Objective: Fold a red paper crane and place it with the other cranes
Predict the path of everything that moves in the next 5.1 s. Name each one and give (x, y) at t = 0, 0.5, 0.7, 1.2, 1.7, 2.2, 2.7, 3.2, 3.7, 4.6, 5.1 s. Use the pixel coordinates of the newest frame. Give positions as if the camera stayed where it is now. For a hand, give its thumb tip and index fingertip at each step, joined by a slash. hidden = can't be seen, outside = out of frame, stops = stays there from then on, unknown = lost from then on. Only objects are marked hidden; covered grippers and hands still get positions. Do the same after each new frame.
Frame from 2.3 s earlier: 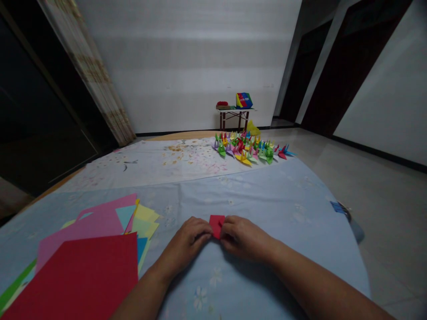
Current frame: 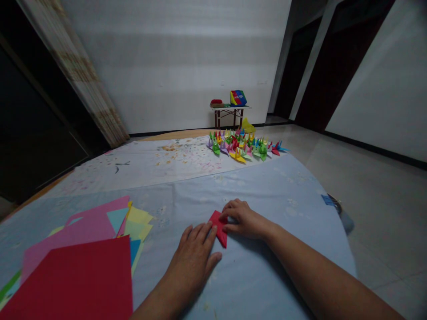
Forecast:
left hand: (219, 255)/(219, 232) (219, 256)/(220, 231) (217, 257)/(220, 232) (214, 264)/(223, 236) (218, 271)/(225, 238) (221, 274)/(227, 241) (224, 284)/(227, 246) (223, 272)/(224, 238) (222, 269)/(224, 238) stops

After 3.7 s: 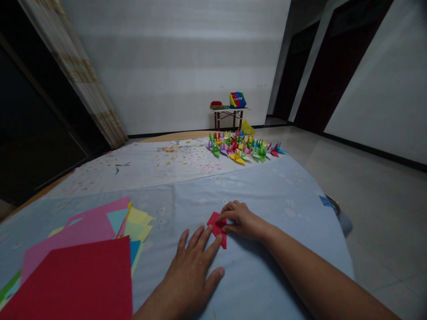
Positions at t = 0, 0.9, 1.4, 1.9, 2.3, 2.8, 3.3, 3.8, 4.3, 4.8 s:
left hand: (221, 269)/(223, 238) (224, 269)/(222, 239) (223, 269)/(222, 239) (224, 269)/(222, 240) (220, 269)/(222, 239) (218, 271)/(221, 241) (216, 276)/(223, 243) (216, 276)/(222, 244) (206, 226)/(205, 216) (211, 227)/(211, 231)
right hand: (222, 231)/(217, 223) (222, 232)/(218, 225) (222, 232)/(220, 222) (222, 232)/(221, 224) (221, 231)/(215, 225) (219, 238)/(212, 238) (220, 234)/(211, 225) (219, 232)/(215, 215) (218, 227)/(215, 215) (213, 226)/(216, 221)

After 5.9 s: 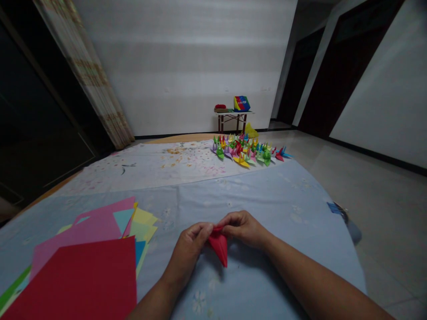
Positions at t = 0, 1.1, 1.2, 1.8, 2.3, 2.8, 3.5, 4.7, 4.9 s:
small red folded origami paper: (219, 243) (219, 240) (220, 241) (218, 238) (216, 238) (219, 239) (217, 236) (211, 234) (209, 231)
left hand: (213, 227)/(219, 228) (216, 229)/(217, 231) (217, 229)/(217, 231) (212, 224)/(215, 227) (210, 224)/(212, 219) (222, 238)/(219, 223) (216, 234)/(218, 227) (203, 220)/(204, 227) (201, 219)/(203, 226)
right hand: (220, 231)/(217, 231) (220, 226)/(222, 231) (219, 228)/(221, 231) (222, 223)/(222, 232) (223, 227)/(217, 219) (222, 222)/(222, 228) (223, 220)/(221, 226) (225, 239)/(215, 230) (224, 240)/(214, 228)

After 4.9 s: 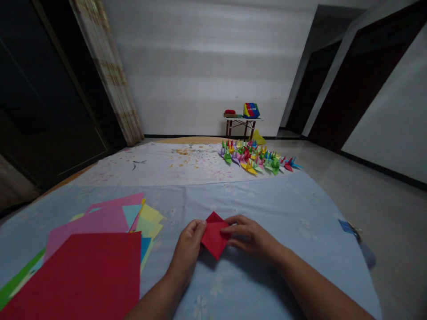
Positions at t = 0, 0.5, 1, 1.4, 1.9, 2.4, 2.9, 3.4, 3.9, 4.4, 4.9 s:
small red folded origami paper: (215, 235) (215, 234) (216, 236) (219, 235) (221, 235) (224, 235) (222, 240) (225, 242) (220, 241) (218, 239) (221, 237)
left hand: (208, 222)/(208, 229) (209, 222)/(210, 230) (212, 224)/(211, 230) (215, 224)/(217, 218) (218, 225)/(222, 220) (225, 239)/(222, 219) (221, 233)/(216, 227) (226, 237)/(221, 233) (218, 230)/(215, 223) (216, 227)/(218, 224) (218, 240)/(224, 227)
right hand: (229, 245)/(220, 233) (228, 234)/(223, 233) (228, 237)/(225, 237) (229, 234)/(229, 234) (229, 235)/(229, 233) (231, 224)/(233, 226) (230, 228)/(227, 227) (229, 232)/(223, 231) (231, 231)/(226, 227) (230, 233)/(224, 223) (231, 228)/(228, 225)

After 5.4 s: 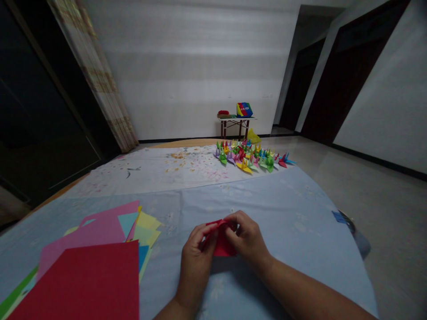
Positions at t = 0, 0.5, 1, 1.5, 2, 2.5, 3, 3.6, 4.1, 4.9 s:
small red folded origami paper: (221, 238) (212, 239) (210, 239) (209, 240) (210, 243) (211, 246) (212, 250) stops
left hand: (217, 233)/(219, 228) (209, 227)/(209, 229) (203, 224)/(211, 228) (205, 223)/(210, 230) (212, 226)/(210, 229) (216, 230)/(213, 230) (218, 232)/(215, 232) (210, 224)/(210, 231) (207, 223)/(208, 230) (206, 220)/(208, 223)
right hand: (229, 228)/(224, 226) (225, 234)/(216, 227) (221, 239)/(214, 229) (218, 245)/(214, 233) (222, 228)/(220, 230) (219, 234)/(221, 240) (218, 234)/(222, 240) (217, 237)/(222, 243) (217, 240)/(223, 246) (217, 241)/(222, 247)

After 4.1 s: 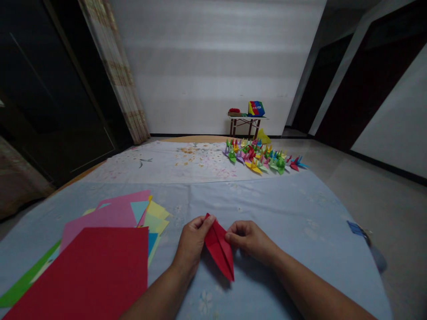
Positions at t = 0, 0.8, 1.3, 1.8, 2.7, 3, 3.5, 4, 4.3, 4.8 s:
small red folded origami paper: (219, 246) (219, 247) (224, 232) (228, 231) (225, 240) stops
left hand: (215, 217)/(215, 224) (214, 215)/(215, 218) (208, 211)/(216, 211) (223, 221)/(231, 224) (220, 232)/(218, 229) (223, 234)/(220, 236) (222, 244)/(227, 236) (221, 248)/(228, 235) stops
right hand: (224, 235)/(229, 242) (224, 237)/(228, 243) (231, 223)/(234, 228) (233, 221)/(236, 227) (233, 235)/(233, 237) (232, 236)/(234, 234) (227, 242)/(228, 236) (227, 258)/(228, 237) (227, 264)/(228, 237) (228, 262)/(223, 225)

